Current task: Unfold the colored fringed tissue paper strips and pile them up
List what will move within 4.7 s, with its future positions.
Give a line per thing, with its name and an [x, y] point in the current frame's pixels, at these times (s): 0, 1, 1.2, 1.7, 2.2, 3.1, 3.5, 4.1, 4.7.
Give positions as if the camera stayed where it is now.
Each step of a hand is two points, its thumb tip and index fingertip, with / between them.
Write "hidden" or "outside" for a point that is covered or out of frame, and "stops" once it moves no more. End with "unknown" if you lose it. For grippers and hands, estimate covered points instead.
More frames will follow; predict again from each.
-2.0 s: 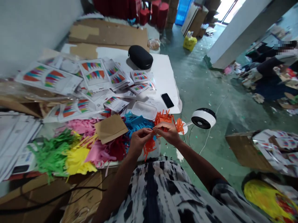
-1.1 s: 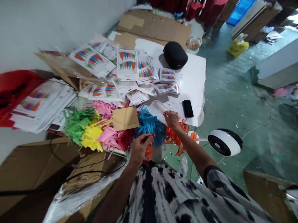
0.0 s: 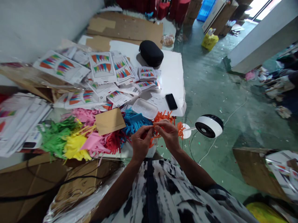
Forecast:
orange fringed tissue strip: [152, 136] [155, 136] [155, 137] [156, 137] [156, 139] [155, 135] [156, 139] stops
left hand: [154, 129]/[155, 129] [159, 129]/[159, 131] [159, 129]/[158, 131] [159, 129]/[158, 132] [159, 129]/[158, 129] [161, 130]/[160, 132] [161, 130]/[160, 131] [162, 130]/[161, 131] [160, 132]/[160, 133]
right hand: [156, 127]/[154, 126] [161, 127]/[159, 126] [160, 127]/[159, 126] [160, 128]/[159, 128] [160, 128]/[159, 126] [161, 129]/[160, 129] [164, 127]/[163, 128] [163, 128]/[162, 128] [164, 128]/[164, 130]

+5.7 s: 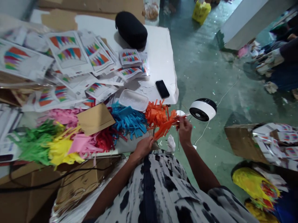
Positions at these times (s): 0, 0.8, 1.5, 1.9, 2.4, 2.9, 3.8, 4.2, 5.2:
orange fringed tissue strip: [164, 128] [158, 118] hidden hidden hidden hidden hidden hidden hidden
blue fringed tissue strip: hidden [129, 115] [128, 115] [126, 117] [127, 117] [127, 118] [125, 112] [135, 142] [142, 141]
right hand: [179, 117]/[174, 118] [153, 126]/[148, 123] [127, 110]/[131, 112] [127, 112]/[134, 115] [127, 114]/[135, 116] [126, 113]/[133, 118] [130, 115]/[135, 113] unknown

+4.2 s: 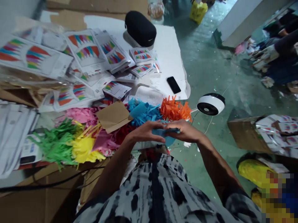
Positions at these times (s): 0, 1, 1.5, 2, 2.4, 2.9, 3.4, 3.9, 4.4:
blue fringed tissue strip: [164, 133] [159, 136] [160, 139] [157, 140] [157, 140] [157, 140] [160, 139] [160, 139] [156, 140]
left hand: [166, 142]/[165, 133] [149, 145]/[158, 138] [151, 147]/[155, 144] [151, 145]/[153, 145] [153, 140]/[150, 140] [153, 139]/[150, 139] [156, 144]/[160, 139] [156, 150]/[161, 144] [147, 148]/[149, 147]

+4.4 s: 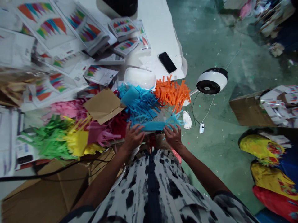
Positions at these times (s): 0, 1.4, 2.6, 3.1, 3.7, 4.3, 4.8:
left hand: [145, 135]/[148, 134] [152, 127]/[151, 127] [153, 130]/[158, 127] [155, 127]/[156, 126] [152, 126]/[154, 126] [151, 123]/[149, 124] [152, 123]/[151, 122]
right hand: [166, 133]/[162, 129] [163, 124]/[164, 125] [164, 129]/[161, 126] [161, 125]/[161, 125] [160, 125]/[161, 125] [162, 123]/[163, 124] [162, 123]/[163, 122]

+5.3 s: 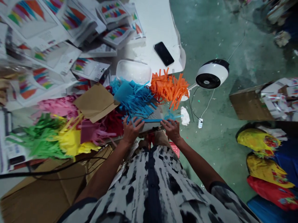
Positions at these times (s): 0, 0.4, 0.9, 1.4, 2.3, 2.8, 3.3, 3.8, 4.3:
blue fringed tissue strip: [152, 121] [156, 121] [154, 120] [153, 120] [151, 120] [156, 127] [155, 129] [144, 128] [137, 138]
left hand: [142, 125]/[147, 123] [152, 123]/[154, 122] [152, 121]/[153, 121] [149, 120]/[147, 120] [143, 125]/[147, 121] [154, 130]/[156, 127] [153, 133]/[156, 134] [149, 124]/[154, 126] [143, 127]/[144, 125]
right hand: [164, 125]/[160, 122] [161, 123]/[160, 123] [157, 120]/[157, 121] [158, 120]/[160, 120] [162, 124]/[157, 122] [159, 129]/[157, 126] unknown

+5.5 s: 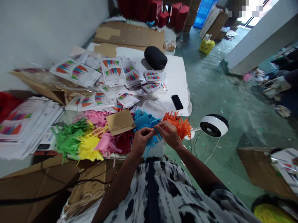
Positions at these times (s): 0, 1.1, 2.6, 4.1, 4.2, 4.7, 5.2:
blue fringed tissue strip: [153, 138] [151, 125] [149, 146] [159, 159] [160, 157] [175, 121] [170, 123]
left hand: [156, 131]/[155, 132] [150, 121]/[150, 121] [153, 141]/[153, 143] [162, 153]/[159, 159] [164, 152]/[162, 157] [150, 133]/[151, 132] [142, 123]/[138, 118]
right hand: [157, 124]/[155, 127] [153, 119]/[153, 119] [155, 141]/[156, 142] [165, 151]/[163, 153] [165, 150]/[163, 152] [175, 134]/[172, 131] [149, 119]/[150, 117]

